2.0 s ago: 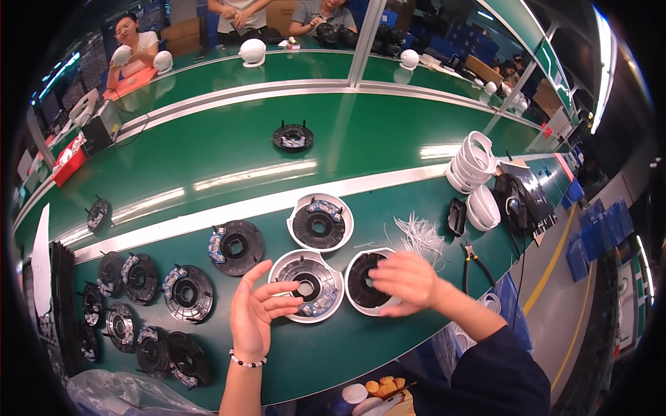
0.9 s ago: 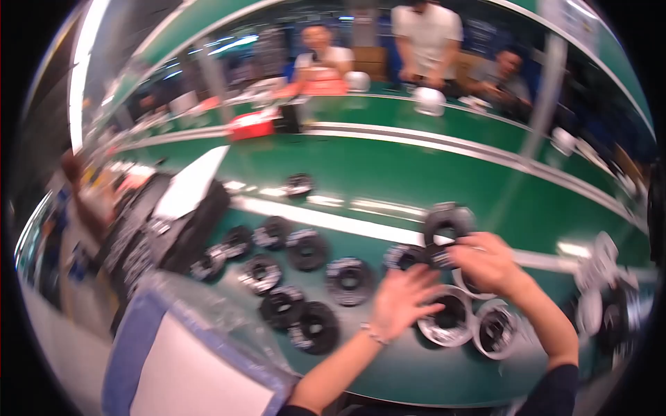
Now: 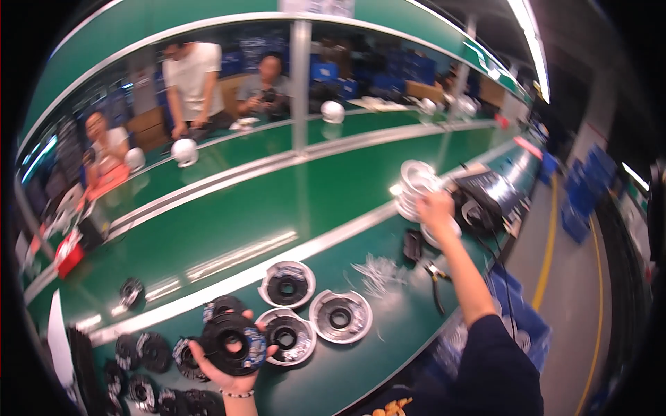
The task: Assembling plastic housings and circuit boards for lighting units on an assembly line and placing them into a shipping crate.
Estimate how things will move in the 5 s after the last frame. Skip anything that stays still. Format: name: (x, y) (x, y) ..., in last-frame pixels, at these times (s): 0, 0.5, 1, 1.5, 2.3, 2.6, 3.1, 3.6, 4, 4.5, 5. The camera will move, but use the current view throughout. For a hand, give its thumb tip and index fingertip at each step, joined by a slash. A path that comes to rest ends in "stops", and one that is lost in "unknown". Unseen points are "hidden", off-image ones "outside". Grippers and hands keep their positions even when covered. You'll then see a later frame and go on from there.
white plastic housing ring: (443, 228) (442, 225) (456, 165) (336, 317) (239, 332) (248, 334) (239, 340) stops
left hand: (189, 340)/(229, 311) (191, 341)/(232, 309) (196, 338)/(237, 308) (197, 334)/(237, 308) (202, 346)/(220, 318) (198, 338)/(236, 312) (200, 337)/(228, 311) (199, 340)/(224, 313) (196, 342)/(219, 313) (202, 341)/(220, 316) (196, 345)/(228, 311)
right hand: (415, 205)/(421, 203) (437, 213)/(442, 212) (455, 193)/(456, 193) (321, 286)/(335, 282) (261, 314)/(255, 296) (263, 314)/(262, 310) (258, 353)/(233, 287) (262, 377)/(224, 300) (257, 371)/(244, 285) (253, 379)/(234, 298) (260, 373)/(230, 304)

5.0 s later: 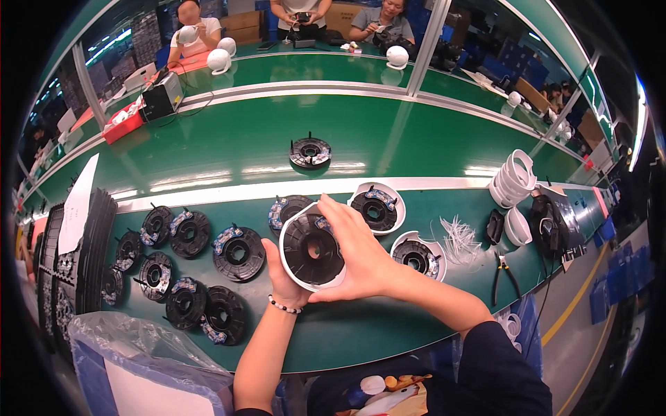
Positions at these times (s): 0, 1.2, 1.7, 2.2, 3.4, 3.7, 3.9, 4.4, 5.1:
black disc with blue circuit board: (314, 250) (373, 255) (430, 203) (434, 209) stops
white plastic housing ring: (316, 246) (375, 253) (433, 203) (435, 208) stops
black disc with blue circuit board: (310, 152) (310, 152) (310, 152) (374, 148) (299, 257) (305, 257) (309, 259) (314, 259) (320, 259)
white plastic housing ring: (518, 226) (518, 226) (518, 226) (518, 226) (518, 226) (519, 225) (522, 222) (520, 248) (369, 327)
left hand: (255, 238)/(308, 212) (288, 241)/(337, 234) (291, 231)/(332, 225) (279, 229)/(320, 223) (270, 232)/(315, 213) stops
right hand: (318, 293)/(325, 202) (379, 283)/(371, 269) (432, 224)/(424, 208) (374, 168)/(370, 161) (501, 181)/(504, 178) (510, 221)/(517, 214) (515, 214)/(523, 212) (515, 236)/(519, 237) (378, 322)/(389, 315)

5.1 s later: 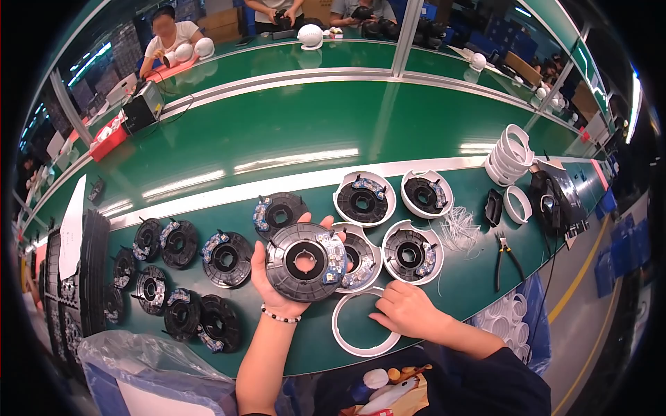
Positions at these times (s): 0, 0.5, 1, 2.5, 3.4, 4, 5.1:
black disc with blue circuit board: (305, 261) (305, 260) (303, 268) (298, 266) (313, 262) (319, 264) (329, 260)
white plastic housing ring: (366, 322) (368, 320) (374, 323) (358, 345) (325, 260) (332, 266) (327, 261)
left hand: (256, 239)/(311, 213) (259, 239)/(310, 214) (263, 239)/(310, 216) (261, 239)/(308, 216) (277, 249)/(313, 224) (271, 238)/(319, 225) (274, 273)/(308, 231)
right hand: (376, 317)/(387, 309) (348, 356)/(351, 343) (367, 357)/(360, 319) (369, 379)/(352, 327) (318, 306)/(348, 217) (322, 317)/(345, 228) (301, 306)/(336, 231)

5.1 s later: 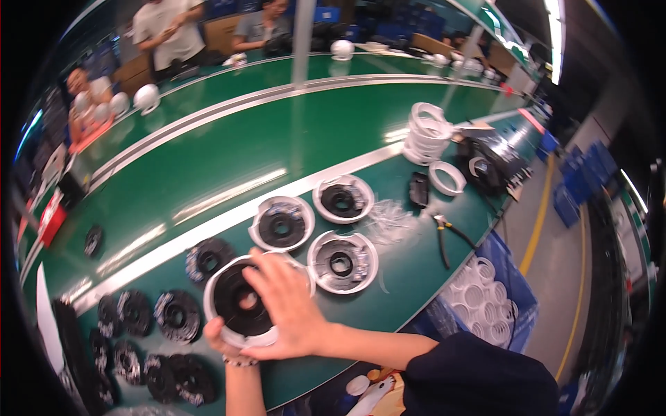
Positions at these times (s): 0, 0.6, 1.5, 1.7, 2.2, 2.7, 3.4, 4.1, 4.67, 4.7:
black disc with blue circuit board: (248, 300) (308, 299) (393, 243) stops
white plastic housing ring: (250, 300) (311, 299) (394, 242) stops
white plastic housing ring: (446, 178) (446, 178) (446, 178) (446, 178) (447, 179) (461, 168) (269, 330) (252, 322) (211, 323) (212, 322)
black disc with blue circuit board: (94, 240) (94, 240) (94, 240) (94, 240) (94, 240) (94, 240) (94, 240) (94, 240) (147, 196) (148, 196)
left hand: (210, 322)/(231, 273) (267, 336)/(290, 290) (280, 318)/(301, 284) (284, 314)/(311, 285) (292, 301)/(309, 276) (279, 291)/(306, 269) (224, 299)/(281, 274) (200, 308)/(268, 265) (168, 318)/(224, 262) (167, 317)/(224, 261)
right hand: (247, 346)/(249, 269) (330, 318)/(323, 314) (396, 275)/(389, 255) (412, 268)/(412, 241) (443, 192)/(448, 183) (476, 183)/(474, 189) (285, 306)/(287, 298) (189, 194)/(188, 183) (182, 201)/(176, 196) (183, 199)/(178, 195)

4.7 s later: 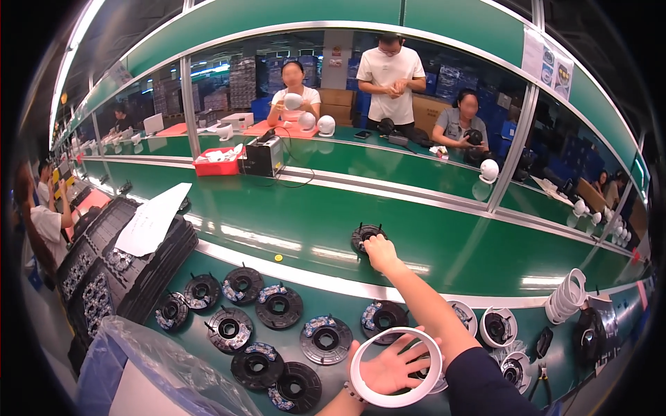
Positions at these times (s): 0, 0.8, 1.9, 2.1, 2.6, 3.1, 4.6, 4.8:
white plastic housing ring: (396, 367) (391, 353) (426, 367) (431, 366) (497, 348) (499, 354) (507, 367) (511, 371)
black disc with blue circuit board: (368, 239) (442, 318) (429, 334) (434, 332) (471, 345) (475, 341) (462, 342) (456, 342)
left hand: (347, 341)/(424, 331) (333, 326)/(390, 314) (391, 360)/(392, 311) (398, 364)/(396, 313) (410, 361)/(412, 352) (417, 366)/(424, 355) (399, 368)/(412, 357) (392, 365)/(405, 358)
right hand: (371, 253)/(369, 247) (436, 326)/(423, 314) (385, 400)/(423, 323) (386, 396)/(430, 321) (463, 369)/(485, 306) (489, 360)/(468, 321) (517, 363)/(449, 341) (512, 377)/(446, 347)

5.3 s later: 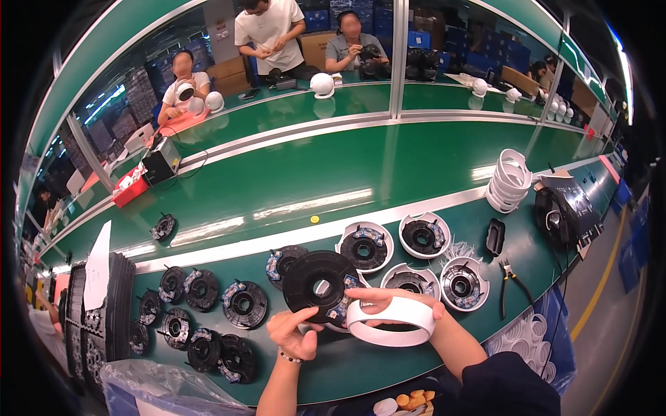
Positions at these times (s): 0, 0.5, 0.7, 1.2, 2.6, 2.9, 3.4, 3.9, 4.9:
white plastic housing ring: (391, 320) (373, 348) (374, 344) (391, 303) (324, 306) (323, 312) (316, 305) (316, 303) (330, 311)
black disc with blue circuit board: (322, 287) (312, 312) (311, 317) (308, 301) (322, 307) (323, 313) (316, 307) (315, 304) (330, 311)
left hand: (314, 325)/(315, 309) (252, 286)/(302, 274) (269, 292)/(326, 286) (273, 286)/(320, 270) (269, 292)/(322, 274) (270, 296)/(322, 278) (269, 297)/(314, 272) (278, 302)/(309, 274) (292, 295)/(324, 278)
right hand: (442, 315)/(350, 292) (408, 362)/(337, 317) (412, 358)/(339, 320) (431, 313)/(364, 273) (318, 347)/(319, 272) (323, 354)/(314, 278) (313, 346)/(312, 269) (306, 344)/(312, 273) (358, 324)/(339, 316)

